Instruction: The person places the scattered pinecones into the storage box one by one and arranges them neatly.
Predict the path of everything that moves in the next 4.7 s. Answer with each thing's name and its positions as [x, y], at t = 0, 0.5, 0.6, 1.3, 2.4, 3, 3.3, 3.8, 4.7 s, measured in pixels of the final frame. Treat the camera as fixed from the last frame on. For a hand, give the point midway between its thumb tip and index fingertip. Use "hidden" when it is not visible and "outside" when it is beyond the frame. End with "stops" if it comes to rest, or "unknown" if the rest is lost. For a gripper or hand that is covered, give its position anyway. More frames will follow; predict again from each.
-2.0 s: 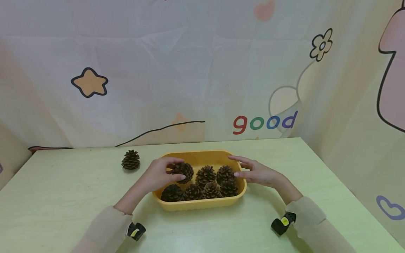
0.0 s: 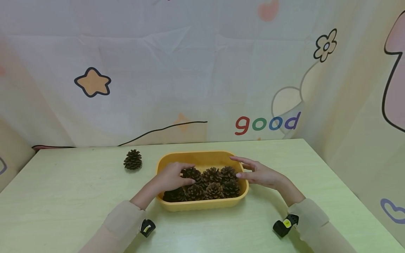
brown pinecone: [133, 160] [133, 160] [133, 160] [133, 160] [133, 160] [133, 159] [133, 160] [134, 160] [141, 157]
left hand: [198, 170] [194, 167] [192, 166] [176, 159] [146, 146] [143, 151] [142, 152] [143, 153] [148, 151]

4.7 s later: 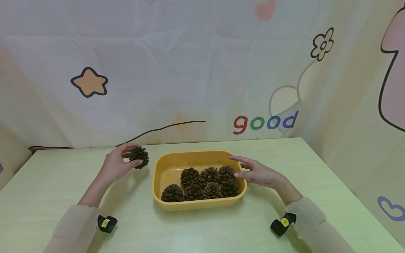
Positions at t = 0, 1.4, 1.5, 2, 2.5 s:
brown pinecone: [139, 157] [164, 165] [166, 167] [169, 173] hidden
left hand: [146, 151] [171, 160] [172, 162] [178, 168] unknown

